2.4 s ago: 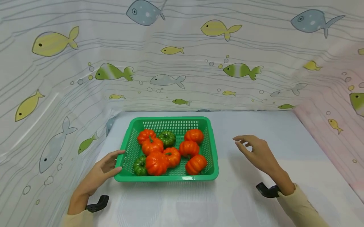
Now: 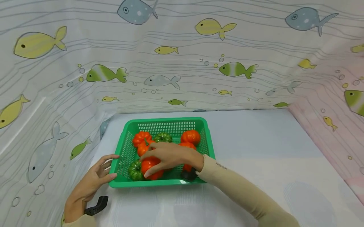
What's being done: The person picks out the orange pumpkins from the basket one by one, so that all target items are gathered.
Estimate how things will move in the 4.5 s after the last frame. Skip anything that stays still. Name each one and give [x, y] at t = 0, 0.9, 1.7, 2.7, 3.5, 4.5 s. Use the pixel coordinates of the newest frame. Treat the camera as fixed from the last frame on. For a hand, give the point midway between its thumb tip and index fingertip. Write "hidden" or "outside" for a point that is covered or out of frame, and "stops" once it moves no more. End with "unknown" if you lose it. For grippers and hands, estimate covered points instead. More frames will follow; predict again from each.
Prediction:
orange pumpkin: [152, 168] [158, 168] [158, 161] [190, 138] [220, 130] [227, 126]
right hand: [138, 170] [147, 168] [148, 163] [184, 140] [216, 129] [223, 125]

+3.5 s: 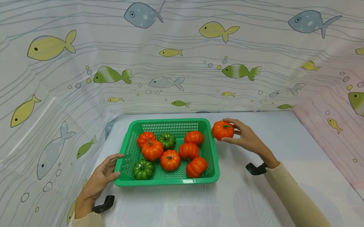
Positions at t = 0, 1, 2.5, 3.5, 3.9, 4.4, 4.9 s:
orange pumpkin: [223, 131] [230, 127] stops
right hand: [219, 130] [226, 126] [219, 115] [170, 130] [153, 142] [143, 150] [143, 151]

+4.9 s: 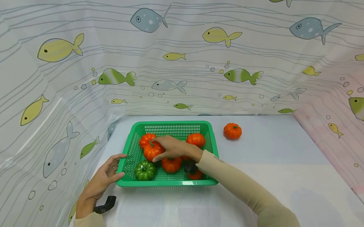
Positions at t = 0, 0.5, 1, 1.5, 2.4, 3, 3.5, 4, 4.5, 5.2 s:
orange pumpkin: [154, 151] [153, 151] [153, 152] [156, 150] [173, 137] [191, 134] [206, 135] [224, 129] [244, 127] [252, 130]
right hand: [146, 152] [145, 153] [144, 154] [147, 153] [163, 139] [183, 133] [199, 134] [219, 128] [238, 125] [248, 127]

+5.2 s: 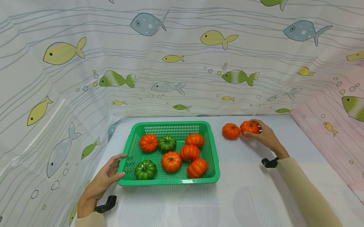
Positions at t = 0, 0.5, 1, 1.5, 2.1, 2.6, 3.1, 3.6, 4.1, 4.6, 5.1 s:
right hand: [245, 127] [244, 128] [245, 124] [237, 115] [210, 117] [186, 122] [165, 130] [149, 138] [139, 143] [137, 146] [142, 153]

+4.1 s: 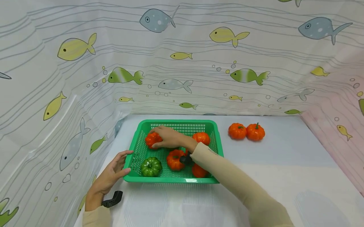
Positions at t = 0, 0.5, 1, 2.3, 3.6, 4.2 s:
orange pumpkin: [154, 141] [153, 144] [158, 147] [165, 139] [215, 129] [235, 131]
right hand: [145, 141] [143, 143] [147, 150] [156, 140] [209, 129] [230, 130]

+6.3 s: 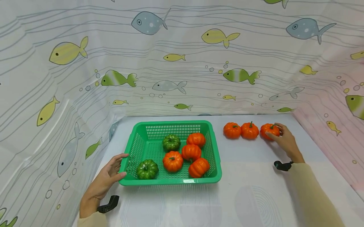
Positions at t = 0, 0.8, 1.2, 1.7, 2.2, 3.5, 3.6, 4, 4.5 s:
right hand: [269, 128] [268, 119] [255, 114] [229, 115] [200, 121] [161, 160] [161, 162] [163, 164] [162, 167]

